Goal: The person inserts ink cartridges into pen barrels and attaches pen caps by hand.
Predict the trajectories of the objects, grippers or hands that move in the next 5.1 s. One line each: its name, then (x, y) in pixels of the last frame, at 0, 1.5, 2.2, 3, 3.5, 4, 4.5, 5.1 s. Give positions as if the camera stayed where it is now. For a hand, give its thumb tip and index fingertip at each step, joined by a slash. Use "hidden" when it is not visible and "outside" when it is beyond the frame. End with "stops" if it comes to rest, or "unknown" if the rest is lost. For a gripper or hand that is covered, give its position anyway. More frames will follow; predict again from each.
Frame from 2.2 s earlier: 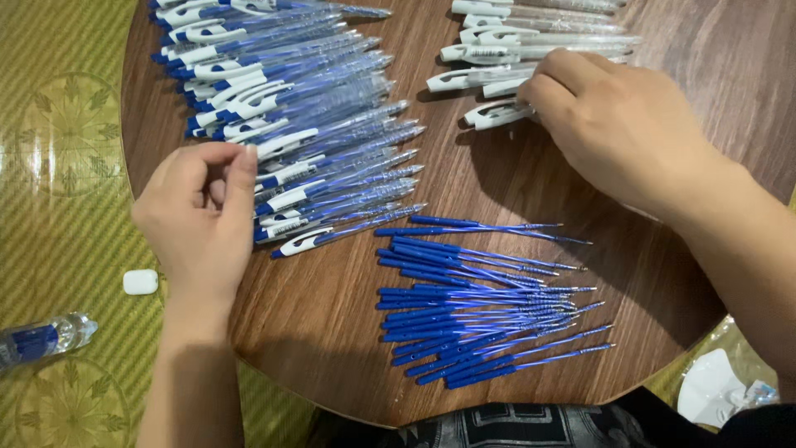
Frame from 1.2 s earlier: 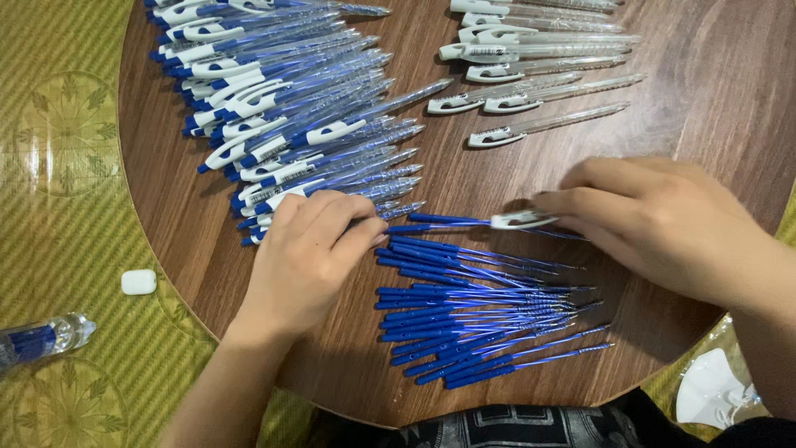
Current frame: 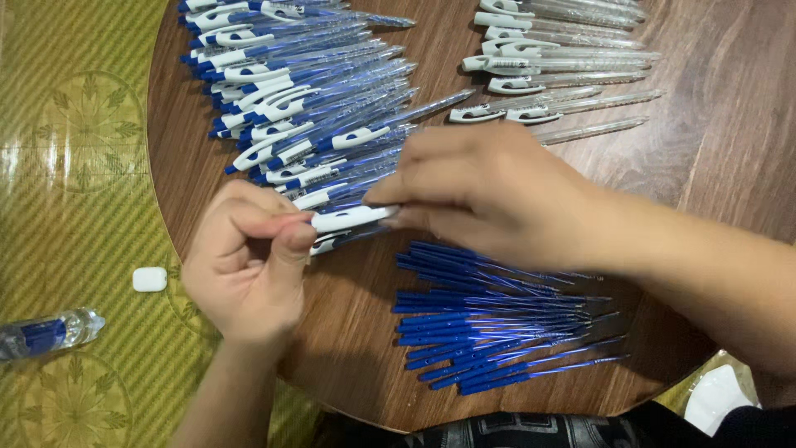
clear pen barrel with white clip: (570, 136) (551, 151) (641, 248) (600, 239) (567, 247) (556, 279) (462, 265) (467, 259)
left hand: (307, 221)/(296, 228) (310, 195)/(304, 189) (433, 228)/(437, 221) (433, 221)/(427, 209) (489, 247)/(485, 222) (487, 278)/(490, 266) (398, 273)/(409, 275) (416, 270)/(410, 264)
right hand: (392, 222)/(369, 205) (566, 158)/(569, 145) (652, 257)/(639, 231) (637, 252)/(614, 229) (577, 264)/(550, 231) (553, 291)/(519, 272) (486, 264)/(451, 235) (469, 271)/(443, 248)

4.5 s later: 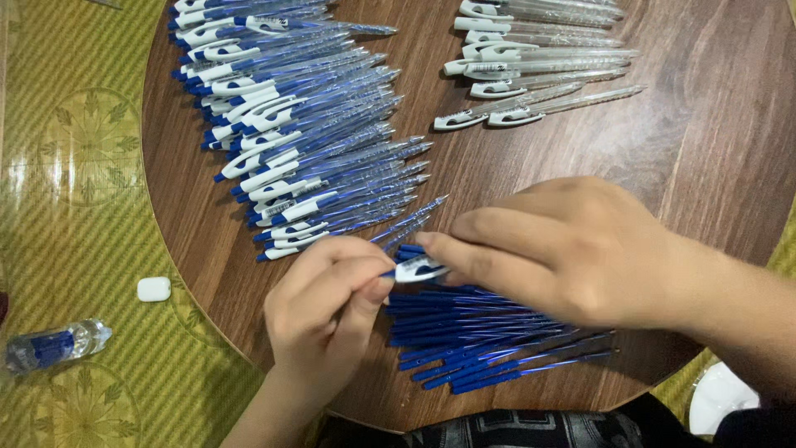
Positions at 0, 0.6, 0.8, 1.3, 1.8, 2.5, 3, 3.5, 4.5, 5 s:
clear pen barrel with white clip: (442, 265) (448, 259) (450, 258) (458, 240) (448, 237) (368, 256) (351, 241) (340, 252) stops
clear pen barrel with white clip: (565, 105) (565, 105) (565, 105) (565, 105) (565, 105) (565, 105) (536, 126) (637, 243) (545, 252) (523, 276)
left hand: (382, 275)/(395, 276) (402, 271)/(397, 266) (403, 263)/(406, 282) (368, 245)/(382, 293) (362, 254)/(377, 242) (349, 285)/(339, 246) (320, 245)/(317, 235) (334, 277)/(336, 257) (425, 294)/(423, 255) (453, 274)/(449, 288)
right hand: (467, 264)/(431, 236) (453, 271)/(427, 249) (463, 255)/(437, 238) (487, 226)/(467, 211) (472, 223)/(452, 209) (541, 139)/(519, 112) (547, 130)/(539, 114) (648, 253)/(614, 221) (553, 259)/(531, 235) (543, 279)/(513, 254)

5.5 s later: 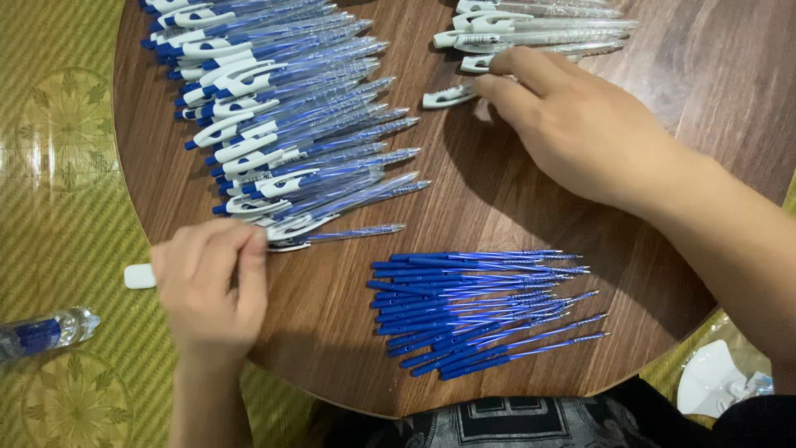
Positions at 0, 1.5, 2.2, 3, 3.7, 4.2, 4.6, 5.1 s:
clear pen barrel with white clip: (479, 91) (645, 250) (593, 251) (596, 249) (569, 270) (513, 267) (506, 286) (354, 196)
blue ink cartridge: (473, 261) (473, 261) (476, 258) (465, 259) (481, 284) (447, 277) hidden hidden
left hand: (256, 234)/(259, 240) (356, 290)/(358, 280) (356, 273)/(382, 254) (341, 268)/(365, 257) (419, 305)/(424, 283) (444, 271)/(434, 296) (453, 328)/(419, 302) (275, 238)/(271, 233)
right hand: (516, 118)/(486, 84) (660, 261)/(641, 233) (611, 259)/(591, 233) (606, 253)/(594, 229) (581, 284)/(562, 253) (537, 278)/(527, 252) (519, 293)/(482, 253) unknown

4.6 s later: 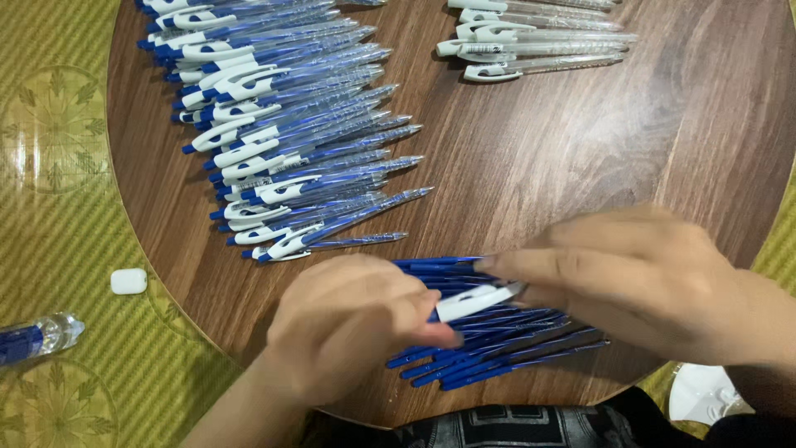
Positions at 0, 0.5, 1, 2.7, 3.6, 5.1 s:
clear pen barrel with white clip: (512, 291) (357, 200) (348, 223) stops
clear pen barrel with white clip: hidden hidden hidden hidden (642, 283) (342, 209)
left hand: (459, 333)/(426, 307) (277, 242)/(273, 237) (268, 249)/(260, 242) (352, 288)/(354, 272) (423, 283)/(425, 265) (274, 241)/(264, 241)

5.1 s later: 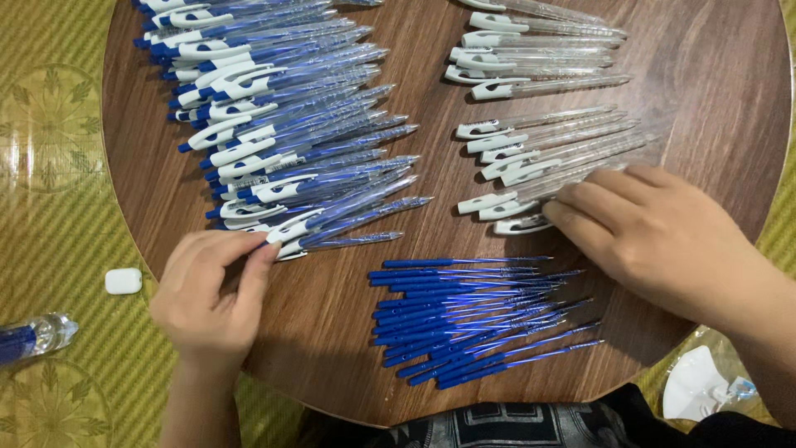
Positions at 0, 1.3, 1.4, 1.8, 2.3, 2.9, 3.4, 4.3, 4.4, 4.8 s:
clear pen barrel with white clip: (545, 202) (518, 250) (504, 257) (486, 316) (447, 250) hidden hidden hidden hidden hidden
clear pen barrel with white clip: (547, 221) (547, 221) (547, 221) (547, 221) (547, 221) (609, 232) (579, 247) (335, 199) (310, 185) hidden
clear pen barrel with white clip: (530, 192) (530, 192) (530, 192) (530, 192) (530, 192) (530, 192) (530, 192) (530, 192) (526, 195) (609, 219)
blue ink cartridge: (468, 261) (452, 258) (440, 266) (416, 328) hidden hidden hidden hidden hidden hidden
left hand: (272, 241)/(262, 242) (390, 298)/(393, 260) (384, 297)/(388, 266) (416, 331)/(417, 321) (346, 270)/(367, 284) (234, 201)/(220, 190) (356, 275)/(368, 268) (238, 238)/(250, 244) (223, 231)/(228, 237) (267, 250)/(261, 235)
right hand: (581, 220)/(558, 204) (554, 260)/(514, 229) (533, 270)/(487, 232) (517, 322)/(478, 290) (553, 257)/(531, 224) (625, 230)/(615, 215) (615, 254)/(583, 233) (539, 200)/(544, 189) (554, 203)/(552, 185) (653, 206)/(609, 196)

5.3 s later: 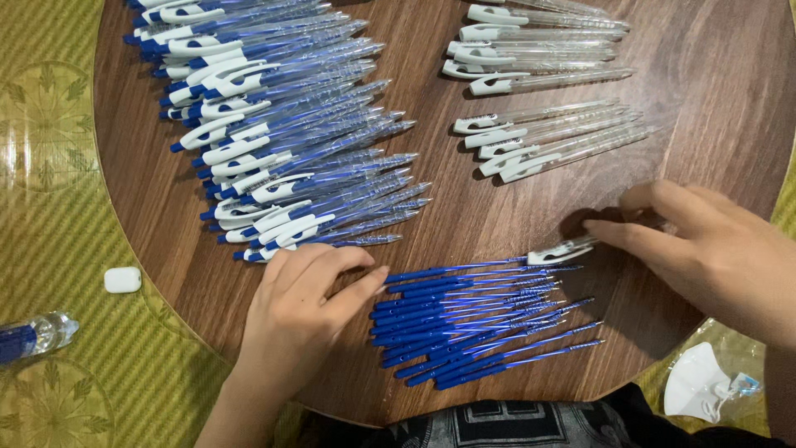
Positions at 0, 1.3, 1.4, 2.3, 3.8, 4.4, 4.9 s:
clear pen barrel with white clip: (587, 244) (308, 184) (308, 182) hidden hidden hidden hidden
clear pen barrel with white clip: (577, 153) (550, 169) (554, 171) (583, 246) (316, 175) (427, 143) (427, 143)
clear pen barrel with white clip: (556, 137) (556, 137) (556, 137) (556, 137) (613, 211) (613, 248) (532, 255)
blue ink cartridge: hidden hidden hidden hidden (485, 275) (473, 276) (456, 275)
left hand: (372, 282)/(380, 272) (220, 230)/(221, 237) (226, 231)/(223, 228) (383, 285)/(387, 279) (222, 219)/(221, 211) (389, 299)/(385, 279) (402, 291)/(390, 284)
right hand: (642, 250)/(597, 224) (578, 170)/(563, 158) (585, 174)/(570, 160) (611, 248)/(584, 233) (623, 220)/(608, 193) (620, 257)/(607, 236) (536, 268)/(531, 245)

